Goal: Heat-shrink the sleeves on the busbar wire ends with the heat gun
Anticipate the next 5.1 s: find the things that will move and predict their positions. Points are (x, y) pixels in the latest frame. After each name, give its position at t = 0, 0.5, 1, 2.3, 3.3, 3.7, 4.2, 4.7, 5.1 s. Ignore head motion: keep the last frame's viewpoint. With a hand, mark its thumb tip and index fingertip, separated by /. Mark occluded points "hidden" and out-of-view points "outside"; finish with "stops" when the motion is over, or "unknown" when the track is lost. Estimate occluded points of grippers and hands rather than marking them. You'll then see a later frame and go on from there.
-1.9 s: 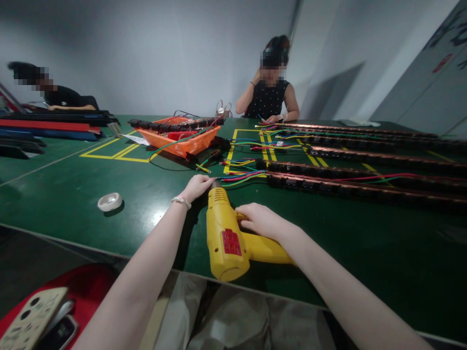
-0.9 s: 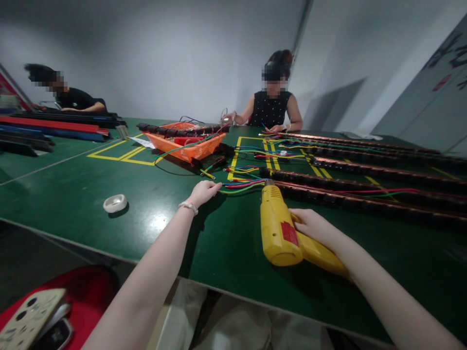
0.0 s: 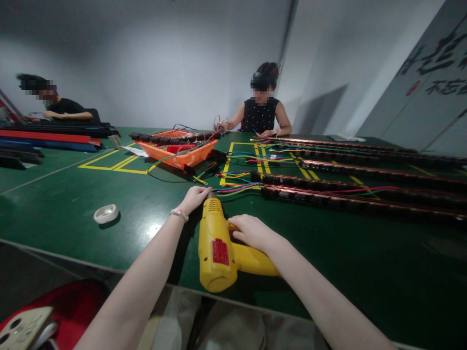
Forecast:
yellow heat gun: (223, 253) (273, 233) (269, 241) (274, 234) (231, 249) (236, 249) (270, 236) (273, 241) (227, 252)
right hand: (234, 236)/(228, 230) (275, 224)/(266, 220) (271, 228)/(262, 224) (278, 224)/(267, 219) (241, 230)/(233, 227) (244, 231)/(234, 227) (274, 224)/(262, 217) (274, 227)/(262, 220) (238, 233)/(231, 230)

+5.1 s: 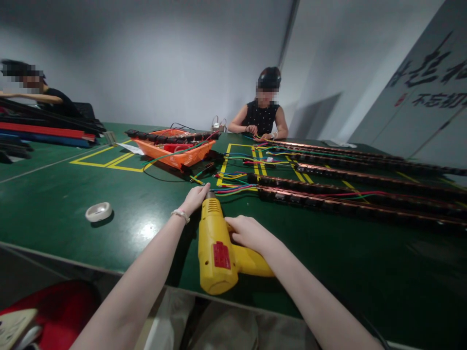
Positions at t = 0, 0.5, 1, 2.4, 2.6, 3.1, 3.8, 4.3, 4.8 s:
yellow heat gun: (223, 253) (223, 253) (260, 240) (219, 254) (217, 254) (240, 250) (267, 236) (228, 255) (224, 257)
right hand: (234, 233)/(227, 231) (233, 233)/(227, 230) (266, 229)/(254, 222) (231, 234)/(225, 231) (230, 235)/(225, 231) (249, 234)/(242, 231) (276, 226)/(266, 221) (240, 239)/(234, 236) (235, 238)/(231, 236)

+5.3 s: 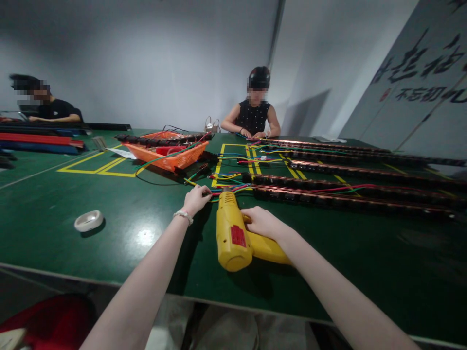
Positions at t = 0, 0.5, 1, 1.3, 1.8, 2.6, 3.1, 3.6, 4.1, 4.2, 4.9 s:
yellow heat gun: (239, 237) (236, 239) (235, 238) (252, 232) (262, 231) (227, 240) (241, 234) (257, 230) (228, 241) (225, 241) (245, 232)
right hand: (244, 225)/(237, 221) (244, 224)/(237, 220) (243, 225)/(235, 220) (259, 221)/(247, 216) (268, 221)/(258, 216) (238, 225)/(232, 221) (251, 222)/(243, 218) (262, 219)/(255, 217) (239, 228)/(232, 224) (236, 228)/(231, 225) (254, 222)/(246, 218)

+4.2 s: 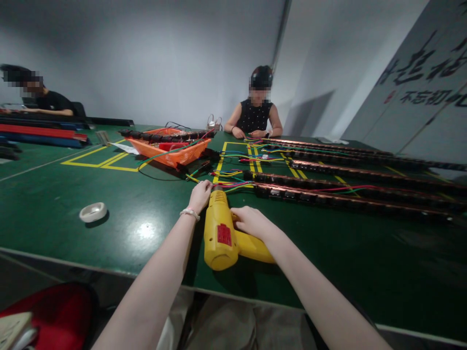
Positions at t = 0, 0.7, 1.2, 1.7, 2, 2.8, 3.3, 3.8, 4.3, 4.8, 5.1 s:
yellow heat gun: (225, 235) (245, 228) (255, 227) (224, 234) (227, 235) (262, 229) (232, 246) (245, 234) (255, 229) (229, 242) (228, 238)
right hand: (237, 223)/(231, 220) (255, 219)/(247, 215) (262, 218)/(254, 213) (237, 222)/(231, 218) (238, 222)/(232, 218) (270, 219)/(260, 215) (242, 228)/(236, 225) (255, 222)/(248, 218) (266, 218)/(256, 213) (241, 226)/(235, 223) (237, 225)/(236, 221)

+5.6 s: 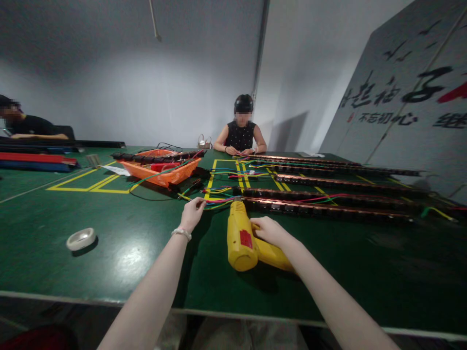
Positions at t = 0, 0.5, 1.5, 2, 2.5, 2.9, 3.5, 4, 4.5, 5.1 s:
yellow heat gun: (247, 240) (247, 248) (236, 242) (250, 241) (225, 256) (225, 248) (249, 241) (219, 258) (215, 256) (252, 241)
right hand: (250, 231)/(248, 229) (251, 235)/(245, 233) (243, 232)/(234, 227) (257, 231)/(247, 226) (234, 240)/(226, 236) (234, 236)/(226, 231) (255, 230)/(246, 226) (230, 241)/(223, 236) (225, 241)/(223, 237) (259, 232)/(252, 229)

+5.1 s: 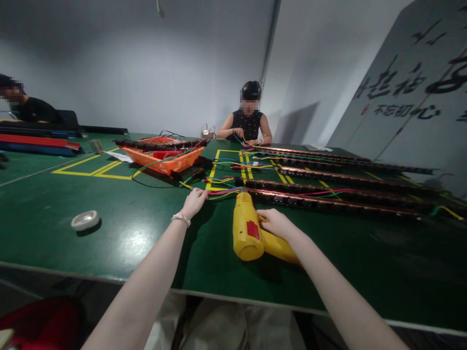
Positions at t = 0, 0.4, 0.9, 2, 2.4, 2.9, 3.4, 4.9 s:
yellow heat gun: (252, 231) (237, 241) (220, 242) (236, 237) (218, 242) (242, 226) (245, 227) (203, 233)
left hand: (207, 191)/(207, 200) (207, 191)/(206, 201) (206, 191)/(205, 201) (205, 191)/(206, 200) (206, 191)/(206, 200) (205, 193)/(205, 201) (202, 196)/(200, 194) (200, 185)/(199, 184)
right hand: (260, 223)/(253, 220) (246, 228)/(238, 224) (231, 228)/(226, 226) (245, 224)/(240, 221) (230, 227)/(227, 225) (245, 217)/(248, 216) (253, 217)/(251, 215) (213, 220)/(215, 217)

